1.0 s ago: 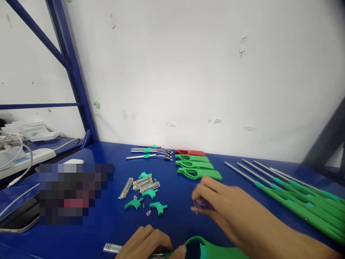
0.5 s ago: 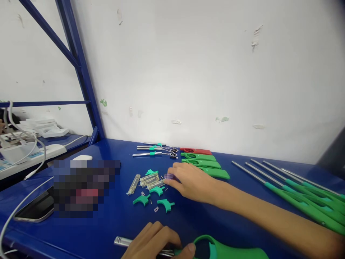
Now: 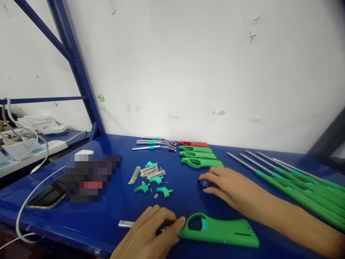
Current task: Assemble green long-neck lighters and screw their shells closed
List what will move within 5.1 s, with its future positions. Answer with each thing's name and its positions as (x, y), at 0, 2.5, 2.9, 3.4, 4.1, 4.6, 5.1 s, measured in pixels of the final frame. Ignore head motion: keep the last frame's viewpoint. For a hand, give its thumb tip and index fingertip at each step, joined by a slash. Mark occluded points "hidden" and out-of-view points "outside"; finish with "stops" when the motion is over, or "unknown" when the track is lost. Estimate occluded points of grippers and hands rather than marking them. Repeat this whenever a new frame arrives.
purple-handled screwdriver: (207, 184) (224, 193) stops
green lighter shell cover half: (221, 230) outside (233, 243) (219, 244) (280, 218) outside outside
green lighter shell base half: hidden outside (232, 251) (219, 254) (234, 254) (228, 249) (228, 249)
teal lighter trigger: (204, 224) outside (218, 242) (218, 245) (217, 249) (213, 244) (213, 244)
clear lighter fuel tank: hidden hidden hidden hidden (252, 254) (240, 244) (240, 244)
metal lighter neck tube with wires: (148, 227) (149, 252) (155, 229) stops
left hand: (166, 226)/(185, 220) (177, 252)/outside (179, 237)/(183, 229) (180, 235)/(187, 231) (179, 232)/(185, 232) stops
right hand: (205, 186)/(199, 182) outside/(235, 242) (228, 254)/(214, 221) (205, 257)/(200, 227) (287, 233)/(284, 210) (248, 220)/(237, 214) (252, 223)/(242, 211)

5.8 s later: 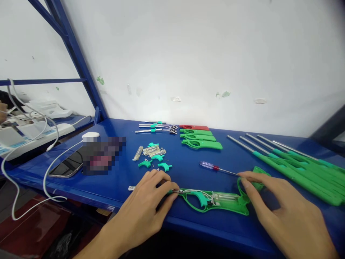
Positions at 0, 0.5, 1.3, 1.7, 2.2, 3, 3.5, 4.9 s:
green lighter shell cover half: (256, 181) (267, 182) stops
green lighter shell base half: (215, 204) (213, 205) (213, 206) (212, 206) (213, 208) (207, 201) (213, 202) (210, 196)
teal lighter trigger: (201, 199) (201, 199) (201, 197) (186, 184) hidden hidden hidden (175, 177)
clear lighter fuel tank: (225, 199) (225, 199) (225, 199) (225, 199) (226, 201) (249, 185) (228, 199) (211, 206)
metal lighter neck tube with wires: (156, 190) (160, 187) (161, 184) (161, 184) (155, 187) (150, 189) (154, 189) (149, 188)
left hand: (174, 192)/(181, 193) (182, 193)/(190, 193) (188, 186)/(189, 195) (171, 174)/(174, 182) (189, 189)/(199, 184) (188, 190)/(197, 199) (194, 194)/(206, 187) (196, 209)/(201, 192)
right hand: (245, 184)/(242, 178) (224, 204)/(216, 197) (223, 206)/(211, 193) (225, 205)/(213, 195) (223, 204)/(215, 199) (254, 190)/(240, 186) (236, 205)/(224, 199) (230, 213)/(215, 209)

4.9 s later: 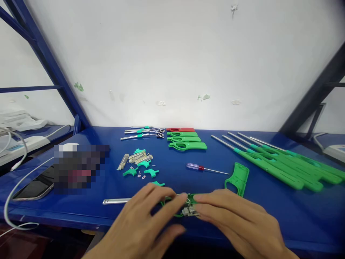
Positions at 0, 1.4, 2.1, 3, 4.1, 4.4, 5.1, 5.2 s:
green lighter shell base half: (191, 199) (191, 203) (193, 200) (193, 199) (191, 198) (192, 197) (200, 189) (201, 187)
clear lighter fuel tank: (191, 210) (154, 159) stops
metal lighter neck tube with wires: (129, 201) (129, 201) (138, 195) (131, 198) (144, 129) (142, 136) stops
left hand: (178, 215)/(184, 196) (163, 177)/(165, 177) (145, 196)/(166, 194) (137, 202)/(171, 191) (152, 132)/(150, 128) (152, 140)/(151, 136) (153, 133)/(152, 128) (157, 132)/(156, 126)
right hand: (211, 213)/(196, 212) (195, 210)/(189, 198) (199, 201)/(190, 192) (198, 202)/(189, 193) (198, 204)/(189, 190) (199, 203)/(189, 189) (210, 197)/(205, 179) (213, 194)/(210, 178)

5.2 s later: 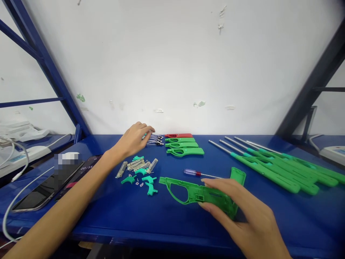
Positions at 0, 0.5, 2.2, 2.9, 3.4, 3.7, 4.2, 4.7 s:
green lighter shell cover half: (237, 180) (237, 180) (230, 203) (213, 169) (189, 149) (188, 155) (187, 160) (187, 161)
green lighter shell base half: (197, 194) (206, 168) (187, 163) stops
metal lighter neck tube with wires: (140, 142) (133, 145) stops
left hand: (155, 139)/(154, 133) (164, 145)/(163, 142) (165, 149)/(164, 146) (167, 150)/(166, 147) (170, 151)/(176, 143) (171, 157)/(171, 153) (171, 164)/(169, 159) (169, 163)/(169, 158)
right hand: (208, 200)/(205, 184) (211, 170)/(207, 166) (248, 202)/(249, 208) (234, 176)/(225, 173) (203, 145)/(199, 145) (198, 153)/(196, 151) (197, 162)/(192, 155) (196, 164)/(192, 158)

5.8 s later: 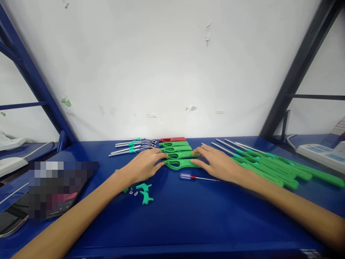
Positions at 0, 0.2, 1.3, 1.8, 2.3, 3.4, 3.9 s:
purple-handled screwdriver: (197, 178) (197, 178) (197, 178) (192, 182) (231, 191) (222, 193) (221, 190)
whole green long-neck lighter: (250, 172) (250, 172) (190, 237) (178, 230) (169, 224) stops
right hand: (194, 164)/(193, 155) (205, 155)/(205, 147) (181, 224)/(184, 217) (198, 180)/(186, 181) (237, 185)/(227, 163) (227, 188)/(223, 178) (220, 192)/(220, 170)

